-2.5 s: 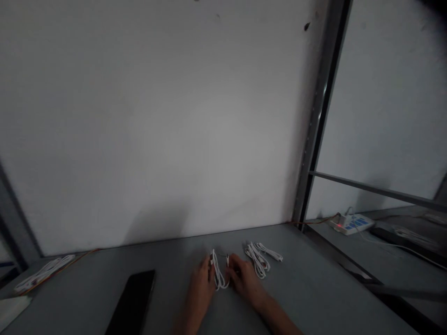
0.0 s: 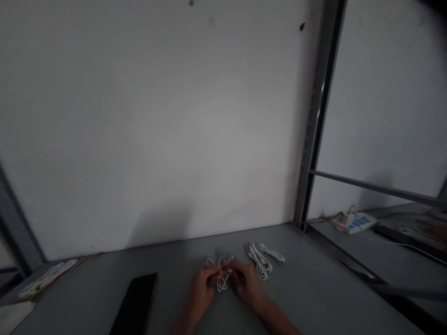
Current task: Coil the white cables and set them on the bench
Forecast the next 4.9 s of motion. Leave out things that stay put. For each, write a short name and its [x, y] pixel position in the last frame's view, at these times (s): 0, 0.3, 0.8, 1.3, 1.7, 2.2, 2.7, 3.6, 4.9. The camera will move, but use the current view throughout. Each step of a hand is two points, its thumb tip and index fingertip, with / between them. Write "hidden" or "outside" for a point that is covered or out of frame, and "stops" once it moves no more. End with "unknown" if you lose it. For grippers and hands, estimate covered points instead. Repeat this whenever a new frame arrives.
white charging cable: [222, 275] [222, 276] [223, 271] [223, 273] [225, 263] [225, 263] [223, 263] [226, 265] [220, 267]
left hand: [222, 273]/[225, 280] [221, 272]/[227, 282] [221, 269]/[218, 272] unknown
right hand: [229, 270]/[223, 277] [231, 272]/[223, 278] [233, 266]/[232, 262] [225, 272]/[230, 275] [225, 266]/[230, 272] [224, 269]/[230, 276] [223, 269]/[224, 275] [223, 268]/[227, 273] [218, 278]/[219, 288]

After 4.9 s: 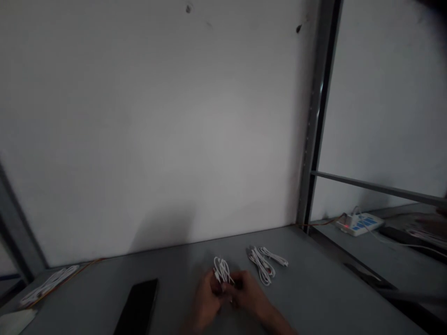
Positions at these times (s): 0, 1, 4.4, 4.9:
white charging cable: [223, 274] [225, 269] [230, 285] [236, 289]
left hand: [238, 293]/[229, 276] [231, 274]/[220, 285] [227, 283]/[228, 272] unknown
right hand: [220, 285]/[222, 295] [226, 274]/[225, 281] [232, 265]/[231, 275] [238, 254]/[236, 278]

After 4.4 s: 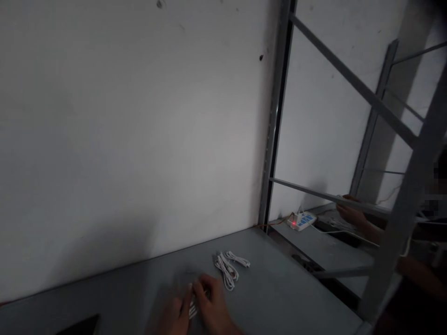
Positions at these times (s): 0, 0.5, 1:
right hand: [196, 281]/[194, 293] [203, 268]/[200, 296] [200, 267]/[196, 296]

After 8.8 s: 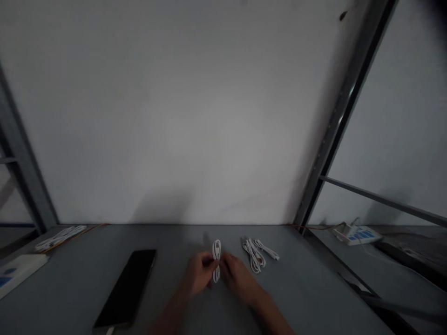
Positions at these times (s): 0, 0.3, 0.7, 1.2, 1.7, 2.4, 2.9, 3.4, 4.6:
white charging cable: [217, 261] [218, 260] [217, 262] [217, 258] [219, 257] [218, 255] [219, 254] stops
left hand: [224, 260]/[219, 266] [225, 261]/[223, 268] [226, 262]/[222, 265] [226, 265]/[225, 268] [225, 262]/[226, 265] [220, 261]/[225, 261] [216, 261]/[221, 255] [216, 262]/[220, 247] [215, 264]/[221, 247]

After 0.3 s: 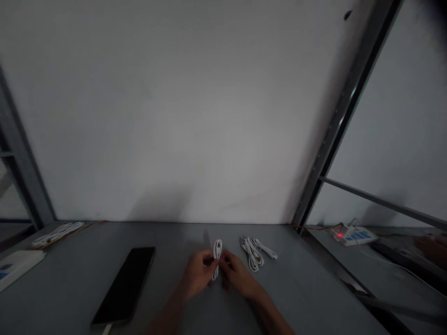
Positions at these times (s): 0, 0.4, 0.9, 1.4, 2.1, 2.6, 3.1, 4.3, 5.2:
left hand: [223, 260]/[222, 266] [225, 261]/[221, 264] [225, 264]/[224, 267] [224, 260]/[225, 263] [219, 260]/[223, 260] [214, 260]/[220, 254] [215, 260]/[219, 245] [213, 263]/[220, 245] [216, 257]/[220, 249]

